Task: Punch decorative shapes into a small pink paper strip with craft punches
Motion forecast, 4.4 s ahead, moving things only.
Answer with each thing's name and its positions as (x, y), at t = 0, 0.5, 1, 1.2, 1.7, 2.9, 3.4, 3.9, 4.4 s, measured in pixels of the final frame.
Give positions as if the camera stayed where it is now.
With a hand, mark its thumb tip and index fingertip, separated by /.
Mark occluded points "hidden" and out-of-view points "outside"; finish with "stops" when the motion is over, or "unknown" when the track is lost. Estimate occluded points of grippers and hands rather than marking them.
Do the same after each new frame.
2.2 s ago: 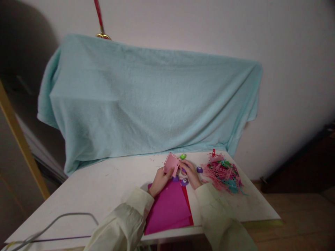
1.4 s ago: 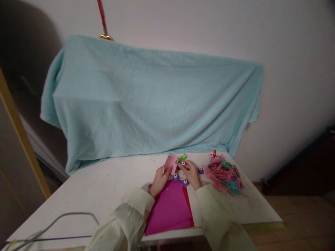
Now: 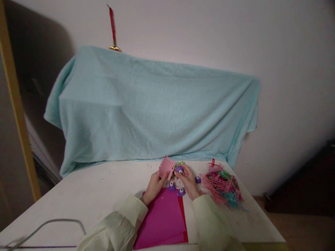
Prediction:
purple craft punch: (179, 169) (175, 170) (176, 171) (175, 173) (174, 176) (177, 176) (178, 173) (179, 171) (178, 174)
right hand: (177, 173)/(179, 166) (175, 175)/(175, 168) (175, 175)/(176, 168) (174, 177)/(174, 171) (173, 178)/(172, 175) (175, 177)/(173, 175) (175, 176)/(173, 178) (183, 168)/(178, 169) (179, 171)/(177, 173)

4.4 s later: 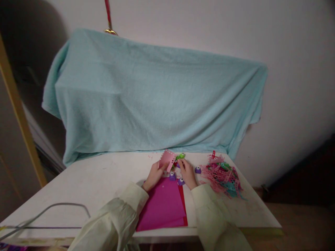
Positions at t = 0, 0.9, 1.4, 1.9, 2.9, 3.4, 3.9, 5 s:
right hand: (180, 162)/(178, 164) (175, 167)/(176, 165) (184, 161)/(182, 159) (189, 156)/(187, 149) (209, 136)/(206, 127) unknown

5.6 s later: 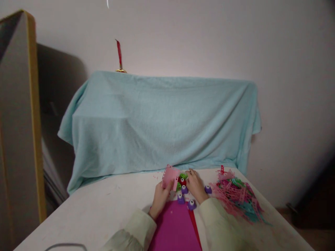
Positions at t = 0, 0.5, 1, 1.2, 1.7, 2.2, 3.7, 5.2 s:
green craft punch: hidden (189, 173) (192, 166) (190, 168) (184, 172) (185, 168) (179, 176) (177, 179)
right hand: (190, 179)/(186, 173) (191, 179)/(187, 173) (192, 170)/(192, 161) (189, 171)/(189, 164) (185, 173)/(182, 165) (185, 173)/(185, 165) (180, 172)/(180, 179) (175, 181)/(178, 186)

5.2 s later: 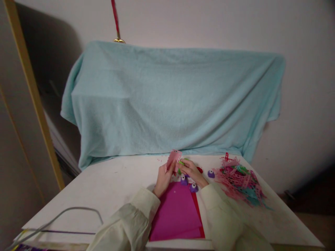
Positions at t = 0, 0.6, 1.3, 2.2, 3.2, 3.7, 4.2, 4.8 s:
green craft punch: (181, 163) (182, 165) (181, 164) (182, 164) (183, 163) (188, 159) stops
right hand: (179, 165)/(182, 169) (178, 166)/(179, 169) (177, 166)/(179, 170) (178, 164)/(178, 170) (179, 163)/(180, 169) (192, 155)/(191, 166) unknown

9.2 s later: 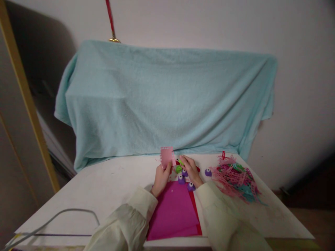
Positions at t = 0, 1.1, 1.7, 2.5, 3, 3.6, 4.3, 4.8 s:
right hand: (182, 158)/(182, 164) (179, 160)/(180, 167) (179, 161)/(179, 165) (180, 160)/(179, 164) (179, 161)/(180, 166) (178, 161)/(181, 167) (177, 163)/(178, 170) (175, 165)/(178, 168)

